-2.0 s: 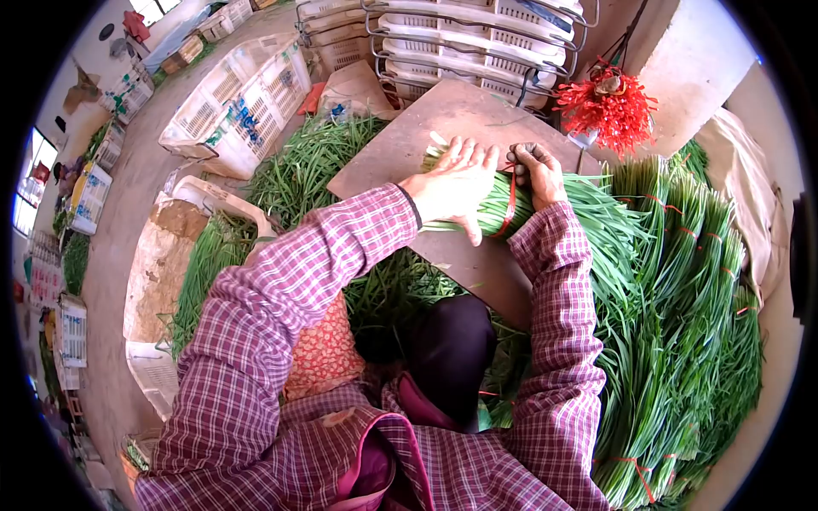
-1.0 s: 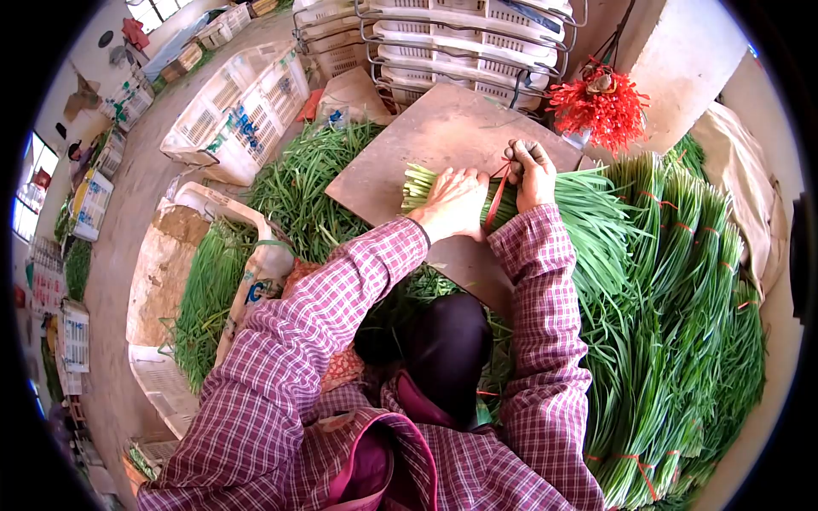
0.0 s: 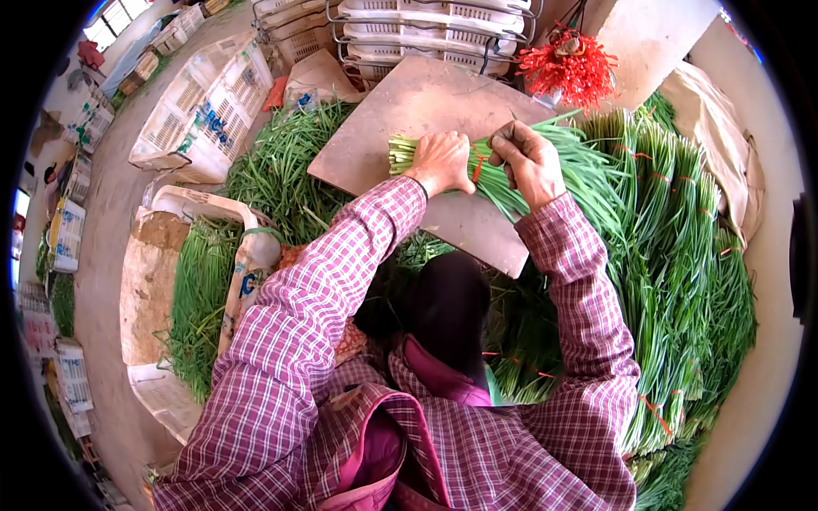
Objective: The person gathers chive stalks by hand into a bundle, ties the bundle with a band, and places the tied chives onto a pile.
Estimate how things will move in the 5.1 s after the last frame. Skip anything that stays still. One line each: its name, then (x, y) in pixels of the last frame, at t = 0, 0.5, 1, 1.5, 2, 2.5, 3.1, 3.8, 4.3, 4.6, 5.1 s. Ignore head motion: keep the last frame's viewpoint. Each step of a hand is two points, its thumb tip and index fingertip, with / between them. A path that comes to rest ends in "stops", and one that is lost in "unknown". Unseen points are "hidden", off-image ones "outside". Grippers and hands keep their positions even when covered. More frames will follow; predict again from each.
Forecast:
bundle of green chives: (505, 172) (520, 177) (536, 181) (526, 182) (514, 152) (416, 170) (288, 153) (249, 146) (178, 153) (196, 151) (178, 159)
red tie band: (478, 167) (479, 180) (507, 177) (478, 182) (453, 225) (404, 285) (354, 203) (325, 198) (223, 160) (253, 165) (231, 166)
left hand: (467, 187)/(457, 153) (470, 195)/(484, 136) (466, 197)/(486, 136) (468, 169)/(489, 136) (462, 210)/(457, 200) (382, 258)/(403, 223) (319, 178)/(334, 156) (266, 173)/(280, 141) (159, 185)/(197, 134) (185, 174)/(214, 136) (162, 188)/(191, 145)
right hand: (494, 143)/(492, 148) (487, 212)/(481, 216) (522, 166)/(504, 169) (490, 194)/(472, 205) (497, 270)/(492, 258) (432, 231)/(438, 182) (369, 262)/(419, 164) (413, 277)/(426, 267) (450, 335)/(453, 315) (349, 288)/(364, 259) (420, 287)/(428, 284)

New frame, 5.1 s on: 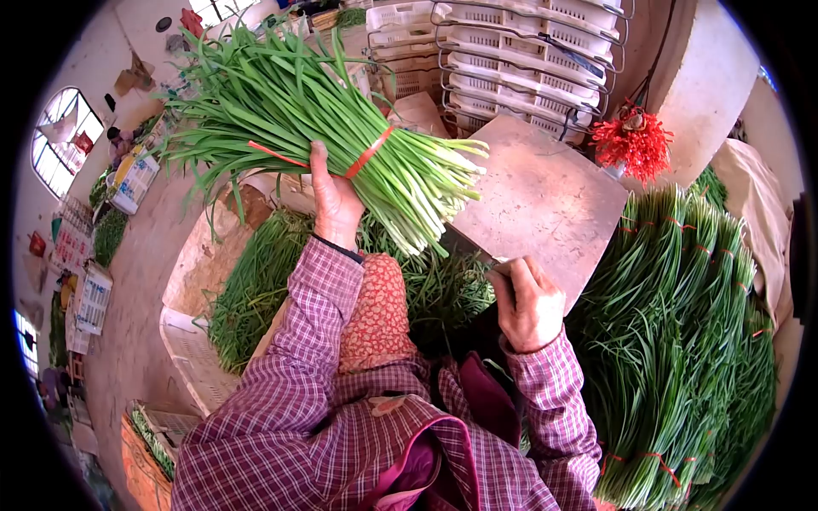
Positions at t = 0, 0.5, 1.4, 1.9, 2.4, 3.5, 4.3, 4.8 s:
bundle of green chives: (327, 130) (323, 132) (320, 142) (317, 147) (324, 146) (335, 131) (360, 158) (432, 137)
red tie band: (369, 152) (367, 152) (333, 145) (322, 148) (349, 157) (370, 161) (360, 151) (461, 197)
left hand: (313, 143)/(335, 126) (316, 140)/(333, 125) (288, 158)/(325, 135) (292, 170)/(326, 145) (306, 164)/(358, 142) (316, 145)/(343, 127) (342, 160)/(348, 145) (437, 164)/(442, 153)
right hand: (498, 278)/(505, 276) (456, 249)/(464, 245) (414, 227)/(423, 218) (470, 237)/(475, 221) (472, 234)/(478, 212) (437, 290)/(447, 241) (431, 282)/(440, 243) (451, 229)/(512, 132)

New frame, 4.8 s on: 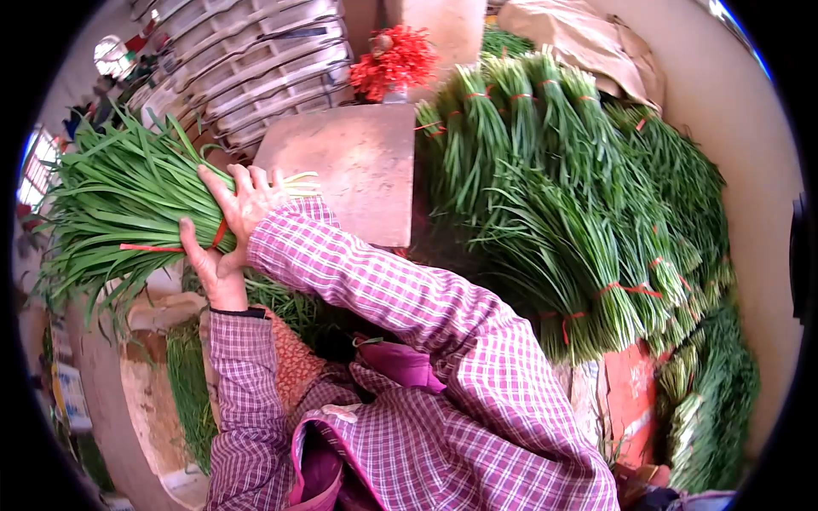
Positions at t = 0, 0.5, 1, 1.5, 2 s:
bundle of green chives: (173, 207) (536, 93) (675, 187) (645, 205) (645, 216)
red tie band: (221, 230) (585, 161) (671, 234) (656, 250) (655, 254)
left hand: (186, 224)/(201, 206) (328, 77)/(357, 61) (388, 106)/(409, 107) (345, 158)/(362, 155) (293, 182)/(310, 172)
right hand: (229, 259)/(214, 157) (586, 160)/(608, 82) (676, 248)/(695, 214) (658, 254)/(682, 222) (657, 260)/(678, 233)

